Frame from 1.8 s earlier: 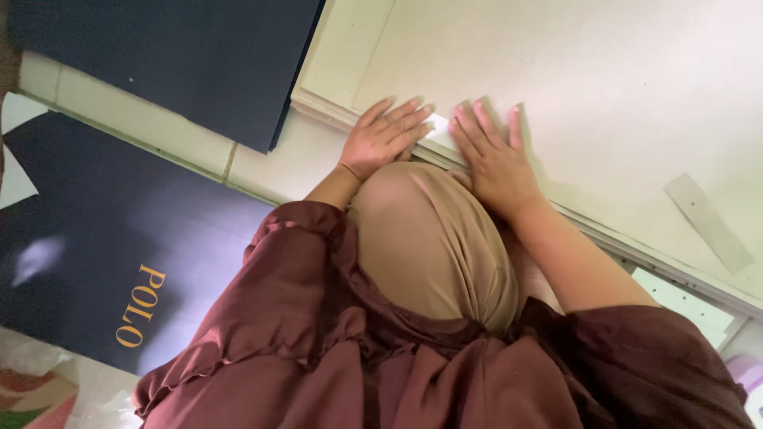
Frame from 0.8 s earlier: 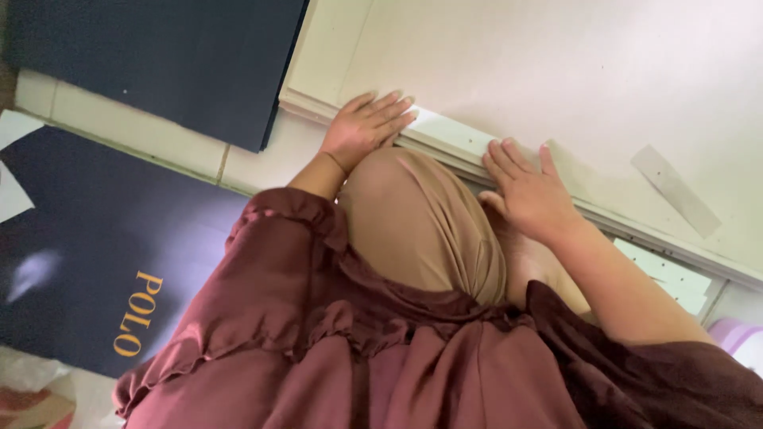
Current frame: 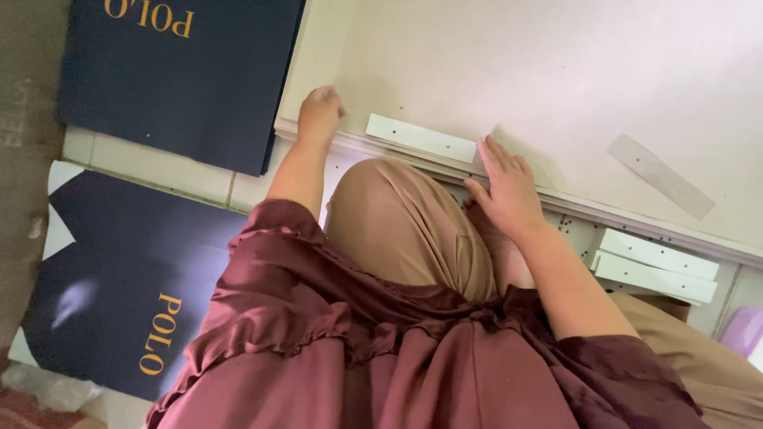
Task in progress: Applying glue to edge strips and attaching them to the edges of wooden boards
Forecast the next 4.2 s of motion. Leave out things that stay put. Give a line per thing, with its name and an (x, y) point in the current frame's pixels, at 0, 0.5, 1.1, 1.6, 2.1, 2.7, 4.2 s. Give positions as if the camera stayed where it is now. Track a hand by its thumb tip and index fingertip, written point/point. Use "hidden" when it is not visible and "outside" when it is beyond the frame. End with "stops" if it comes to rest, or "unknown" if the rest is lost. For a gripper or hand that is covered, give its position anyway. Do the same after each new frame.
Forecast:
large beige board sheet: (548, 95) (547, 103) (551, 105) (540, 106) (539, 100) (542, 105) (523, 100)
white two-hole edge strip: (421, 138) (421, 138) (429, 140) (427, 135) (414, 133) (408, 138) (354, 137)
white two-hole edge strip with grey back: (660, 176) (660, 176) (660, 176) (660, 176) (660, 176) (660, 176) (600, 190)
left hand: (339, 97)/(331, 90) (328, 93)/(324, 95) (351, 98)/(351, 107) (380, 115)/(372, 116) (361, 110)/(353, 106) (363, 114)/(351, 114) (298, 122)/(280, 116)
right hand: (465, 185)/(481, 142) (468, 187)/(484, 144) (469, 189)/(481, 149) (468, 187)/(482, 148) (463, 196)/(479, 154) (442, 180)/(450, 155) (625, 238)/(645, 210)

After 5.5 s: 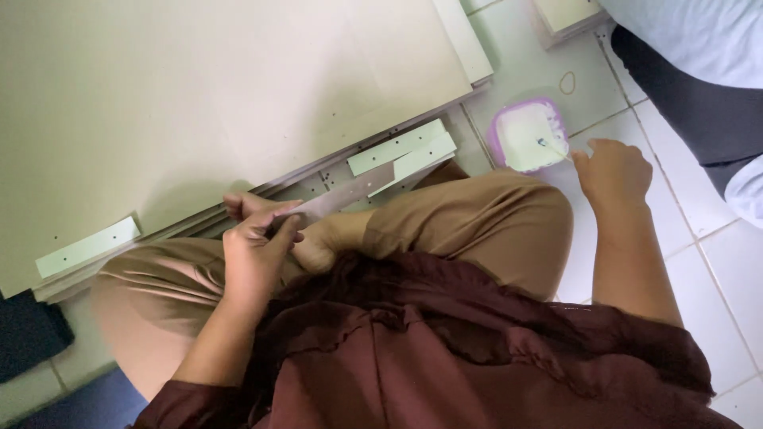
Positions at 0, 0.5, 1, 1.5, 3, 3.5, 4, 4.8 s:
white two-hole edge strip with grey back: (334, 199) (309, 209) (301, 212) (302, 205) (278, 210) (279, 211) (284, 206) (287, 210)
thin glue brush: (563, 154) (582, 162) (592, 166) (604, 162) (316, 230) (333, 206) (313, 240) (316, 224)
left hand: (294, 223)/(297, 206) (273, 236)/(273, 221) (268, 235)/(269, 215) (269, 238)/(270, 220) (289, 233)/(287, 217) stops
right hand: (577, 154)/(591, 153) (605, 176)/(604, 172) (617, 183)/(614, 181) (627, 180)/(625, 176) (354, 239)/(346, 227) (362, 226)/(355, 213) (348, 244)/(347, 234) (350, 235)/(345, 224)

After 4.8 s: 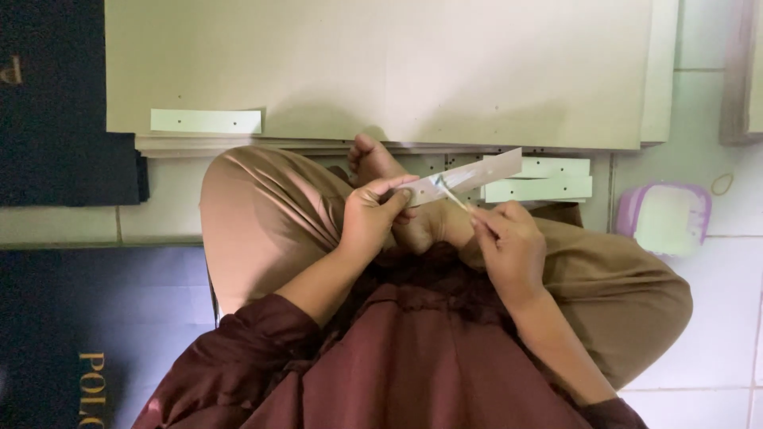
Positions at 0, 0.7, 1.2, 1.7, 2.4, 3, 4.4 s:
white two-hole edge strip with grey back: (458, 179) (453, 177) (468, 187) (500, 189) (496, 185) (486, 186) (517, 202)
thin glue brush: (457, 200) (465, 215) (709, 241) (714, 247) (723, 261) stops
left hand: (406, 195)/(410, 178) (403, 196)/(407, 177) (409, 206)/(417, 190) (433, 211)/(437, 203) (402, 174)/(409, 152) (438, 194)/(435, 156) (514, 223)/(524, 182)
right hand: (471, 222)/(469, 210) (478, 237)/(477, 223) (711, 270)/(736, 254) (628, 225)/(634, 199) (546, 204)/(557, 176) (533, 203)/(545, 172) (518, 230)/(542, 188)

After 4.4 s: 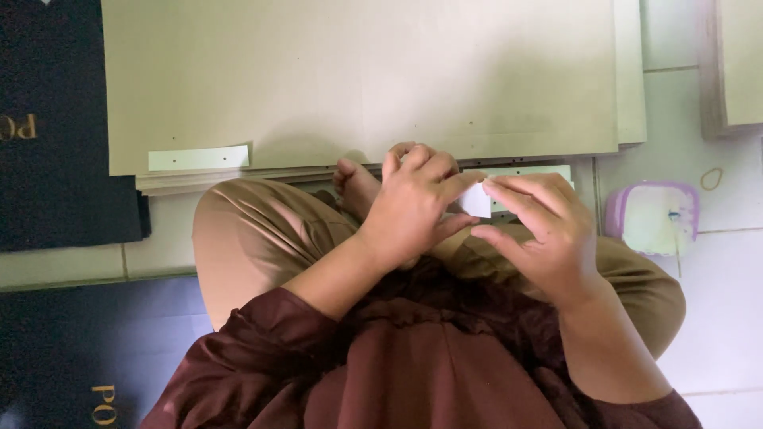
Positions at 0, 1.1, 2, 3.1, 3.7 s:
large beige board sheet: (360, 81) (360, 81) (358, 77) (363, 90) (364, 102)
white two-hole edge strip: (198, 157) (198, 157) (198, 157) (179, 158) (173, 159)
white two-hole edge strip with grey back: (467, 198) (440, 219) (541, 100) (475, 103) (342, 151)
left hand: (471, 219)/(473, 179) (490, 237)/(482, 198) (385, 138)/(399, 144) (405, 160)/(387, 164) (399, 178)/(402, 170)
right hand: (470, 225)/(485, 183) (502, 237)/(504, 206) (566, 163)/(577, 143) (500, 174)/(515, 149) (395, 189)/(403, 167)

